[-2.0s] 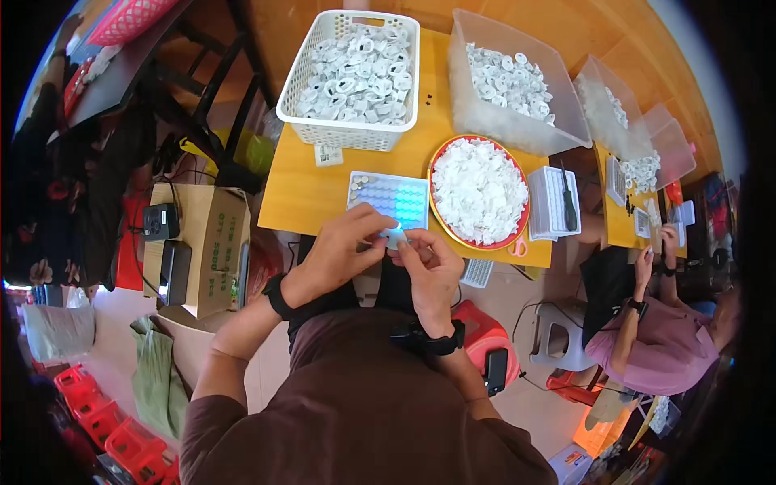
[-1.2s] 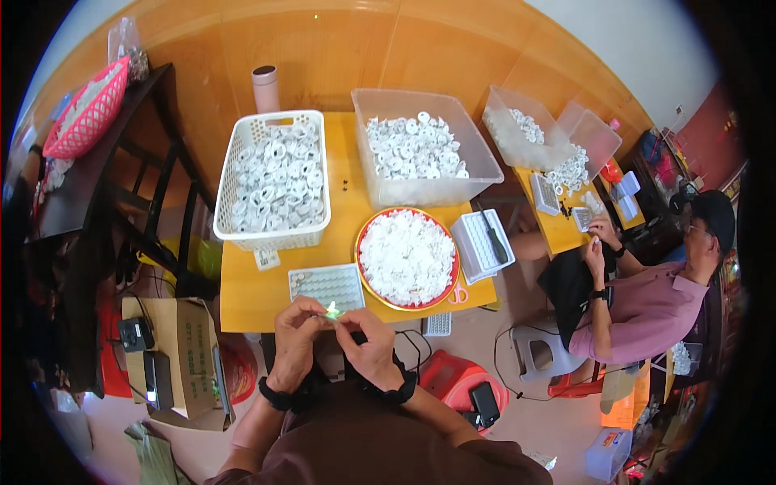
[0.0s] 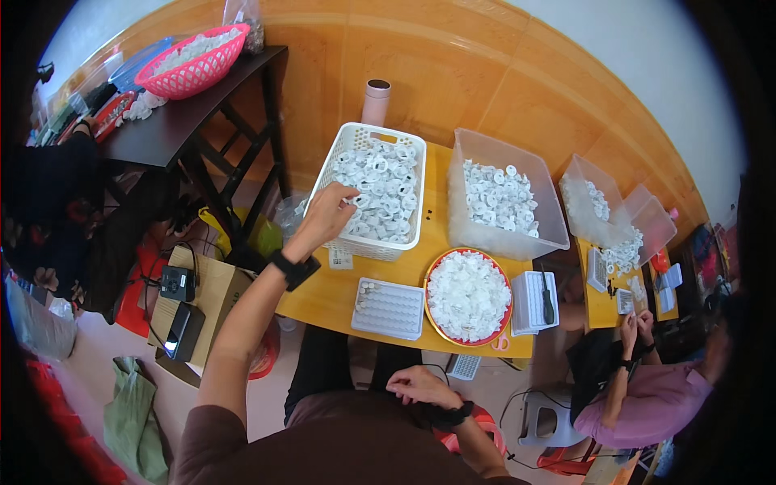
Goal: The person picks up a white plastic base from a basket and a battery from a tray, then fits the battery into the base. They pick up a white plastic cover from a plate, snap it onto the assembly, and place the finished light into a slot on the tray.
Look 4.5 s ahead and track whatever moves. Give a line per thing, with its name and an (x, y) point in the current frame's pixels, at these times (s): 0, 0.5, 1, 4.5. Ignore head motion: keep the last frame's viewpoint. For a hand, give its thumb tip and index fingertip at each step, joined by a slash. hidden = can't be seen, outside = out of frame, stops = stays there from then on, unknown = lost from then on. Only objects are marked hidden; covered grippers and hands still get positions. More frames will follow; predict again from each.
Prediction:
left hand: (353, 208)/(356, 195) (361, 206)/(361, 195) (364, 205)/(357, 198) (344, 209)/(334, 205)
right hand: (390, 385)/(389, 386) (380, 377)/(380, 381) (378, 376)/(377, 381) unknown

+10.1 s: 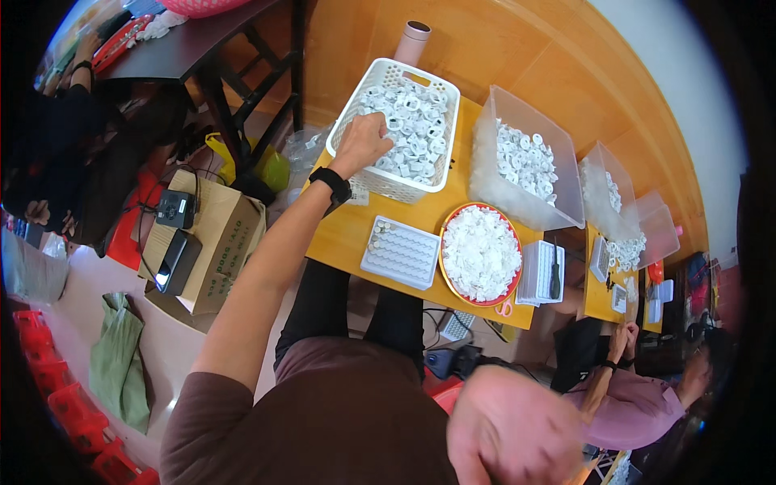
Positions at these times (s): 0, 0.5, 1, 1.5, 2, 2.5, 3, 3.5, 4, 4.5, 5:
round white plastic base: hidden hidden (399, 135) (416, 162) (412, 265) (415, 267) (420, 267) (422, 269) (423, 266) (362, 213) (358, 204)
left hand: (386, 141)/(379, 135) (397, 135)/(399, 130) (398, 138)/(399, 133) (412, 164)/(419, 151) (409, 268)/(414, 253) (404, 271)/(409, 252) (411, 267)/(418, 255) (417, 275)/(424, 260) (414, 266)/(420, 255) (351, 209)/(361, 201) (345, 202)/(359, 194)
right hand: outside (406, 254)/(405, 249) (393, 233)/(394, 228) (427, 266)/(428, 257) (428, 272)/(430, 263) (436, 274)/(439, 266) (431, 273)/(436, 265) (427, 280)/(432, 271) (433, 282)/(435, 269) (430, 267)/(429, 260) (386, 246)/(386, 241)

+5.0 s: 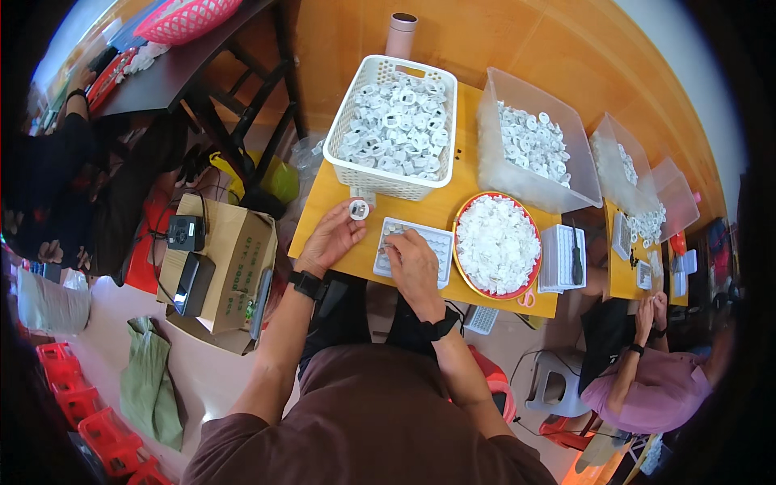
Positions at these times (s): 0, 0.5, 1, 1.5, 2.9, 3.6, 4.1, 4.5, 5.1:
round white plastic base: (359, 210) (369, 219) (367, 222) (370, 223) (374, 221) (372, 221) (372, 221) (370, 221) (363, 216)
silver button battery: hidden (393, 229) (369, 220) (373, 221) hidden hidden hidden hidden hidden
left hand: (345, 209)/(359, 199) (355, 219)/(367, 208) (358, 224)/(368, 213) (361, 224)/(370, 213) (364, 224)/(374, 214) (362, 223)/(372, 211) (361, 223)/(371, 214) (361, 223)/(369, 213) (353, 218)/(361, 207)
right hand: (392, 248)/(391, 243) (400, 234)/(401, 228) (377, 225)/(373, 215) (379, 226)/(379, 220) (379, 221)/(383, 218) (376, 219)/(381, 216) (375, 220)/(379, 219) (374, 218)/(378, 217) (395, 223)/(397, 216)

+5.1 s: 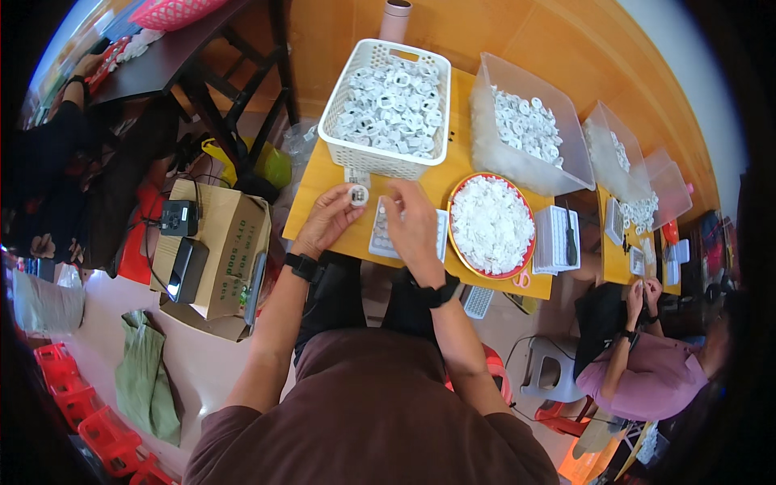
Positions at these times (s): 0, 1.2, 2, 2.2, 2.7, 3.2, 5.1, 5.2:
round white plastic base: (358, 195) (352, 181) (342, 186) (345, 190) (338, 194) (333, 193) (350, 196) (349, 195)
left hand: (347, 198)/(355, 187) (341, 183)/(351, 171) (331, 189)/(340, 177) (334, 192)/(342, 181) (327, 196)/(336, 184) (322, 195)/(332, 182) (339, 196)/(348, 185) (339, 196)/(347, 185)
right hand: (391, 201)/(393, 193) (473, 285)/(485, 277) (472, 292)/(480, 281) stops

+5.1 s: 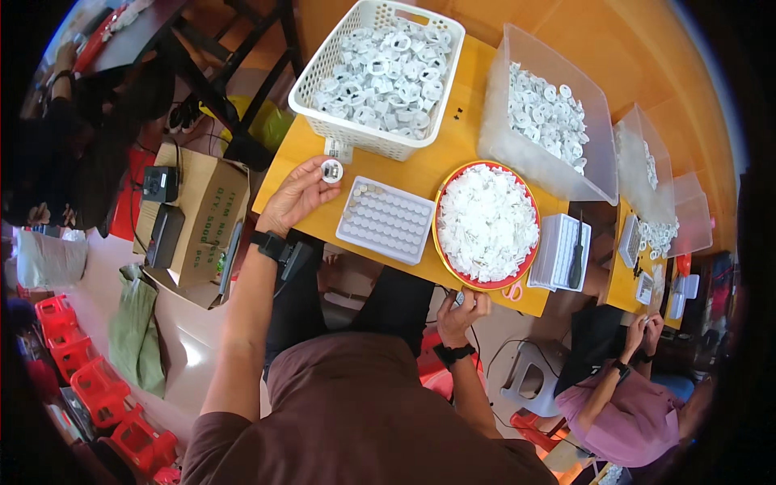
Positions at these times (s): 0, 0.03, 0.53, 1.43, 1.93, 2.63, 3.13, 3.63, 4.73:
round white plastic base: (331, 171) (331, 170) (332, 177) (334, 174) (332, 175) (340, 182) (366, 245) (380, 247) (392, 246)
small white plastic cover: hidden hidden hidden hidden (494, 239) (465, 235) (369, 250) (382, 251) (391, 249)
left hand: (318, 171)/(330, 159) (318, 170)/(330, 159) (319, 173)/(333, 164) (321, 171)/(335, 161) (320, 172)/(334, 161) (326, 179)/(338, 169) (355, 238)/(373, 228) (370, 238)/(388, 230) (383, 243)/(400, 230)
right hand: (456, 294)/(465, 286) (456, 293)/(465, 285) (459, 293)/(469, 283) (486, 254)/(491, 246) (493, 242)/(493, 240) (465, 243)/(463, 234) (382, 255)/(383, 244) (394, 254)/(395, 244) (402, 256)/(405, 245)

